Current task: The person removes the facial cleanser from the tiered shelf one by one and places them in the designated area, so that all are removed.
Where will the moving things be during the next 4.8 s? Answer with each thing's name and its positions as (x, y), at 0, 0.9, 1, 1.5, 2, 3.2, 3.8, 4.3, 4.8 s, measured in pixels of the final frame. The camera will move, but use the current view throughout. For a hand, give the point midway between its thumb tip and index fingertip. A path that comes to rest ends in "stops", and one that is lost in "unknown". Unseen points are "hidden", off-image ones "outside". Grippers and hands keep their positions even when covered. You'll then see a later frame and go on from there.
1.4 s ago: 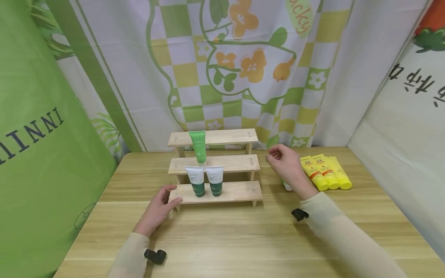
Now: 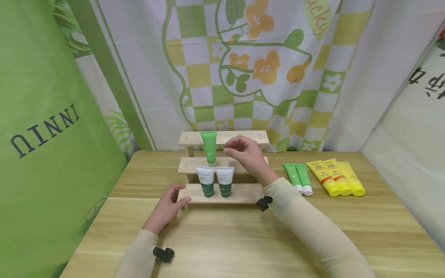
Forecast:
light green tube with white cap: (209, 146) (209, 146) (209, 146) (209, 147) (210, 147) (225, 150) (239, 153) (253, 152) (270, 150)
right hand: (229, 148) (220, 144) (219, 144) (217, 145) (217, 145) (233, 147) (246, 148) (261, 147) (279, 146)

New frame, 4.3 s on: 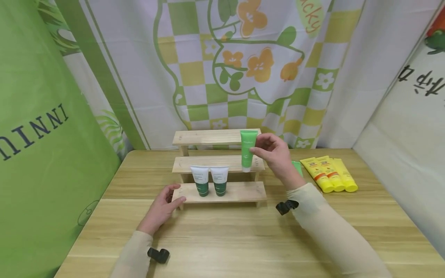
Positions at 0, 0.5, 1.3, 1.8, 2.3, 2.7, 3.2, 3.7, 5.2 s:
light green tube with white cap: (248, 150) (265, 148) (282, 156) (283, 166) (282, 170) (281, 173) stops
right hand: (256, 145) (273, 144) (288, 151) (289, 158) (288, 161) (285, 163) (288, 164) (289, 164) (254, 171)

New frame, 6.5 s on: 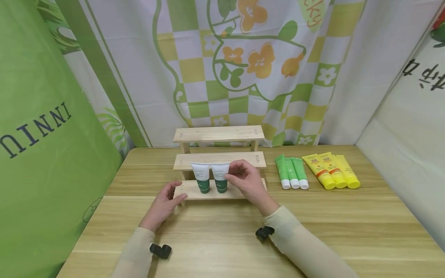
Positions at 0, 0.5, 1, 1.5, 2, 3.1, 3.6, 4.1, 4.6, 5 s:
white and dark green tube: (220, 178) (220, 178) (221, 178) (224, 178) (229, 177) (255, 178) (279, 180) (297, 183) (310, 190) (318, 194)
right hand: (230, 172) (229, 172) (229, 171) (232, 171) (238, 170) (265, 172) (290, 174) (307, 177) (318, 181) (326, 185)

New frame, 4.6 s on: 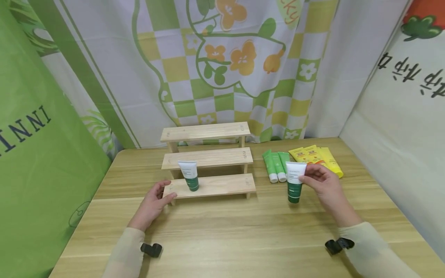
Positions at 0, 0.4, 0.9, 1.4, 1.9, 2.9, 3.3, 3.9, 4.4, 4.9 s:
white and dark green tube: (296, 181) (303, 185) (311, 190) (318, 197) stops
right hand: (302, 173) (310, 176) (316, 178) (320, 183) (322, 185) (330, 174) (322, 169) (292, 167) (266, 166) (233, 167)

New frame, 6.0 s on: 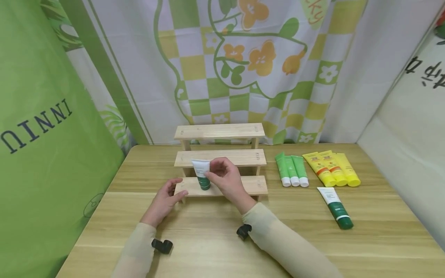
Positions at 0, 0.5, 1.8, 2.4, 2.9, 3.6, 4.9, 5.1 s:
white and dark green tube: (202, 175) (202, 175) (223, 176) (239, 176) (250, 176) (270, 181) (311, 197) (314, 200)
right hand: (211, 169) (210, 170) (232, 169) (249, 169) (260, 170) (280, 172) (318, 186) (321, 187)

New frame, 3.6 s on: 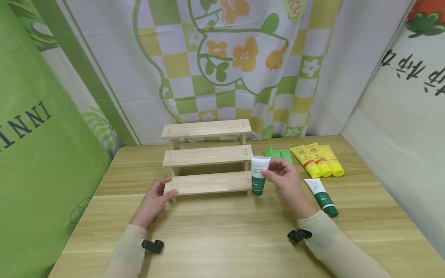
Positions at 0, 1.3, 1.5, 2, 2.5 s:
white and dark green tube: (259, 175) (298, 189) (302, 192) (306, 197) (305, 199)
right hand: (267, 166) (305, 177) (307, 179) (308, 182) (306, 185)

